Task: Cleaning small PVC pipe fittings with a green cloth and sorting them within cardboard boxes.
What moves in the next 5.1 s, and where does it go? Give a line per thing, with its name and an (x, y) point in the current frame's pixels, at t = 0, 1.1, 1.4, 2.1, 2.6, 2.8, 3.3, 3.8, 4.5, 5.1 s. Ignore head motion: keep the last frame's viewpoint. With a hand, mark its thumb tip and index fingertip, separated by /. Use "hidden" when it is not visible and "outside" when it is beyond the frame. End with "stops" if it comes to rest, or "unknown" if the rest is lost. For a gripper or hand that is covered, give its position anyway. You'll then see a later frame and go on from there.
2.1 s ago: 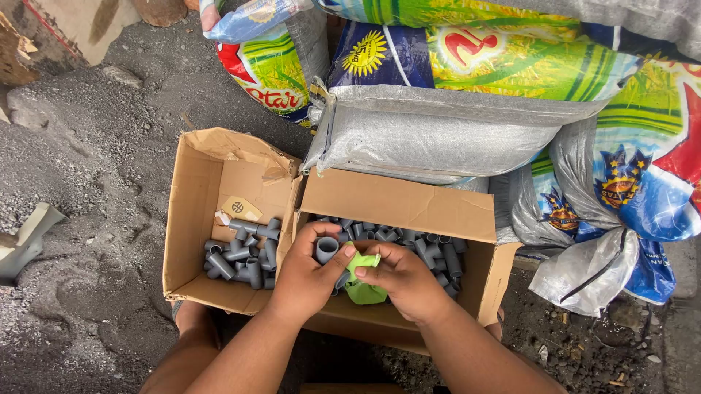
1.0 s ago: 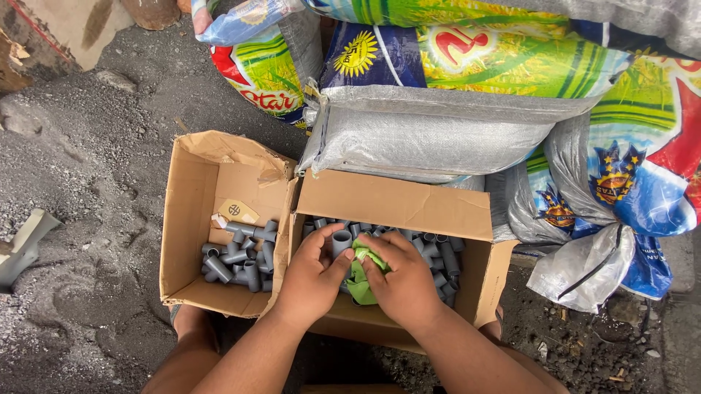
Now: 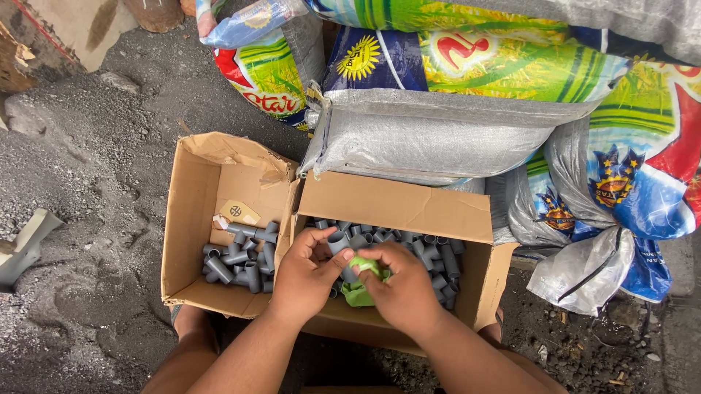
green cloth: (360, 281) (361, 274) (353, 276) (364, 272) (357, 276) (356, 272) (335, 285) (357, 287) (455, 278) (511, 277)
gray PVC tee fitting: (343, 254) (351, 243) (350, 242) (347, 246) (345, 254) (342, 258) (329, 256) (330, 274) (242, 270) hidden
left hand: (348, 253)/(338, 234) (339, 240)/(325, 264) (338, 242)/(340, 259) (349, 259)/(350, 249) (332, 254)/(347, 254) (329, 256)/(344, 265) (310, 255)/(324, 264) (310, 268)/(330, 267) (248, 276)/(239, 259) (360, 285)/(356, 264)
right hand: (360, 269)/(358, 255) (362, 260)/(363, 246) (354, 273)/(349, 255) (361, 264)/(362, 249) (354, 272)/(351, 255) (353, 269)/(353, 251) (329, 293)/(326, 274) (351, 277)/(355, 267) (508, 228)/(516, 218) (563, 237)/(573, 226)

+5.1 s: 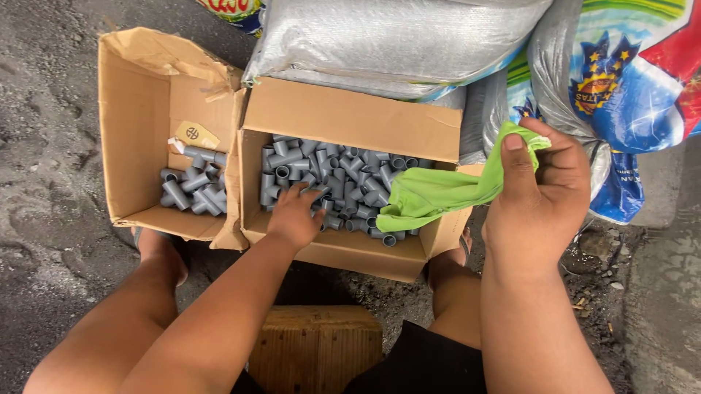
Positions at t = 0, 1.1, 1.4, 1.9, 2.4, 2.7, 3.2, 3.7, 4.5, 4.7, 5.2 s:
green cloth: (455, 188) (421, 191) (384, 183) (325, 193) (304, 170) (289, 164) (297, 161) (303, 168) (308, 176) (300, 171) (288, 175)
gray PVC tee fitting: hidden (343, 174) (314, 172) (293, 175) (273, 148) (269, 136) (275, 141) (281, 145) (283, 148) (282, 145) (275, 142)
left hand: (321, 211)/(319, 190) (332, 180)/(328, 166) (302, 175)/(297, 143) (279, 166)/(287, 139) (249, 137)/(277, 116) (246, 128)/(266, 110) (264, 143)/(273, 117) (270, 140)/(284, 120) (271, 143)/(287, 127) (270, 142)/(286, 126) (262, 142)/(273, 118)
right hand: (515, 139)/(529, 126) (432, 158)/(447, 145) (384, 167)/(385, 147) (325, 186)/(324, 164) (298, 170)/(303, 147) (295, 148)/(298, 132) (308, 144)/(308, 128) (304, 154)/(306, 143) (312, 156)/(314, 143) (297, 173)/(294, 157) (278, 181)/(274, 162)

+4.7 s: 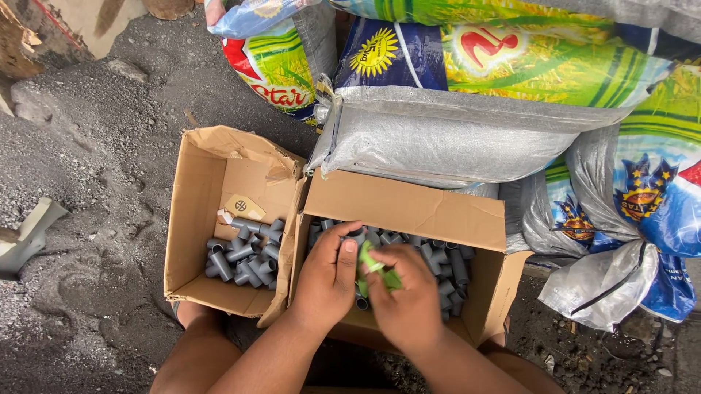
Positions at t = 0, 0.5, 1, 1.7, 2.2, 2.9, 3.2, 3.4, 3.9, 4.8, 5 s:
left hand: (349, 242)/(360, 224) (340, 240)/(347, 216) (335, 238)/(352, 216) (355, 249)/(354, 215) (354, 248)/(358, 222) (367, 257)/(366, 224) (355, 250)/(351, 214) (346, 244)/(348, 215) (346, 237)/(347, 218) (329, 232)/(346, 221) (331, 229)/(350, 225)
right hand: (369, 269)/(370, 255) (353, 277)/(354, 261) (367, 266)/(363, 251) (373, 260)/(375, 246) (370, 260)/(368, 247) (389, 241)/(390, 230) (377, 248)/(378, 236) (376, 258)/(375, 241) (360, 273)/(363, 257) (373, 258)/(372, 242) (356, 273)/(355, 255)

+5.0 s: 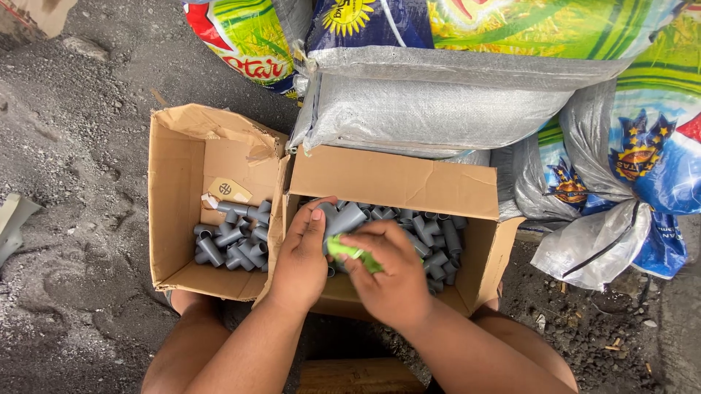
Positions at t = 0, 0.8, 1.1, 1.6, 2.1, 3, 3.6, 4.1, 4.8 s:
green cloth: (353, 252) (350, 257) (366, 243) (365, 242) (366, 252) (374, 257) (358, 245) (365, 249) (377, 255)
left hand: (317, 210)/(337, 204) (327, 211)/(357, 221) (333, 217)/(348, 218) (331, 220)/(346, 212) (340, 228)/(346, 222) (350, 241)/(347, 213) (349, 224)/(346, 205) (340, 227)/(329, 201) (322, 227)/(323, 211)
right hand: (345, 254)/(343, 237) (343, 258)/(340, 244) (373, 232)/(367, 217) (369, 236)/(366, 216) (351, 253)/(353, 239) (353, 252)/(353, 242) (358, 236)/(359, 223) (370, 239)/(368, 224) (379, 241)/(368, 234)

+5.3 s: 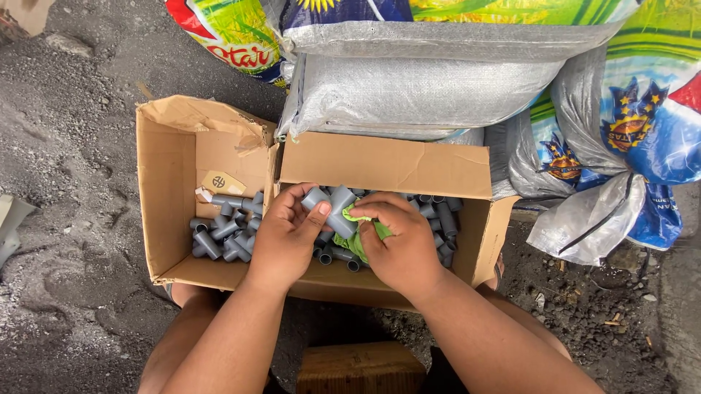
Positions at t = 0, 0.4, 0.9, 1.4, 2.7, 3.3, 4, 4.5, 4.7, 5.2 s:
green cloth: (363, 232) (356, 228) (344, 234) (349, 226) (367, 223) (364, 228) (361, 234) (367, 222) (365, 231) (369, 221)
gray PVC tee fitting: (333, 209) (328, 218) (321, 206) (325, 206) (341, 219) (348, 218) (338, 206) (340, 212) (339, 206) (341, 215)
left hand: (322, 207)/(315, 189) (327, 217)/(317, 201) (322, 215)/(306, 201) (325, 213)/(311, 223) (333, 212)/(321, 239) (338, 216)/(347, 202) (333, 212)/(334, 189) (340, 221)/(337, 194) (336, 220)/(335, 194) (341, 226)/(336, 198)
right hand: (368, 217)/(352, 211) (358, 218)/(346, 205) (345, 234)/(335, 212) (344, 226)/(344, 204) (363, 222)/(361, 200) (359, 230)/(356, 206) (351, 239)/(350, 216) (365, 216)/(369, 195) (352, 233)/(355, 211) (365, 216)/(368, 196)

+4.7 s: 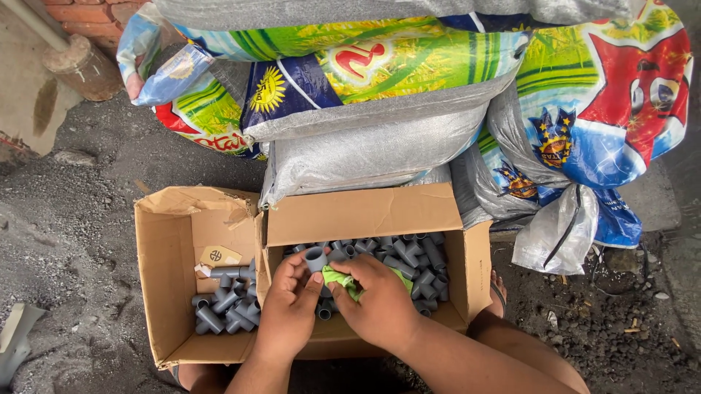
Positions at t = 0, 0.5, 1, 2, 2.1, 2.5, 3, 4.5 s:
green cloth: (346, 280) (348, 270) (348, 273) (337, 285) (335, 284) (334, 276) (344, 273) (327, 281)
gray PVC tee fitting: (321, 260) (324, 269) (327, 274) (312, 269) (309, 269) (305, 269) (322, 271) (323, 265)
right hand: (333, 284)/(334, 263) (343, 266)/(343, 247) (344, 270)/(343, 249) (328, 289)/(324, 275) (328, 292)/(319, 274) (328, 292)/(334, 245) (349, 272)/(343, 254) (337, 288)/(321, 261)

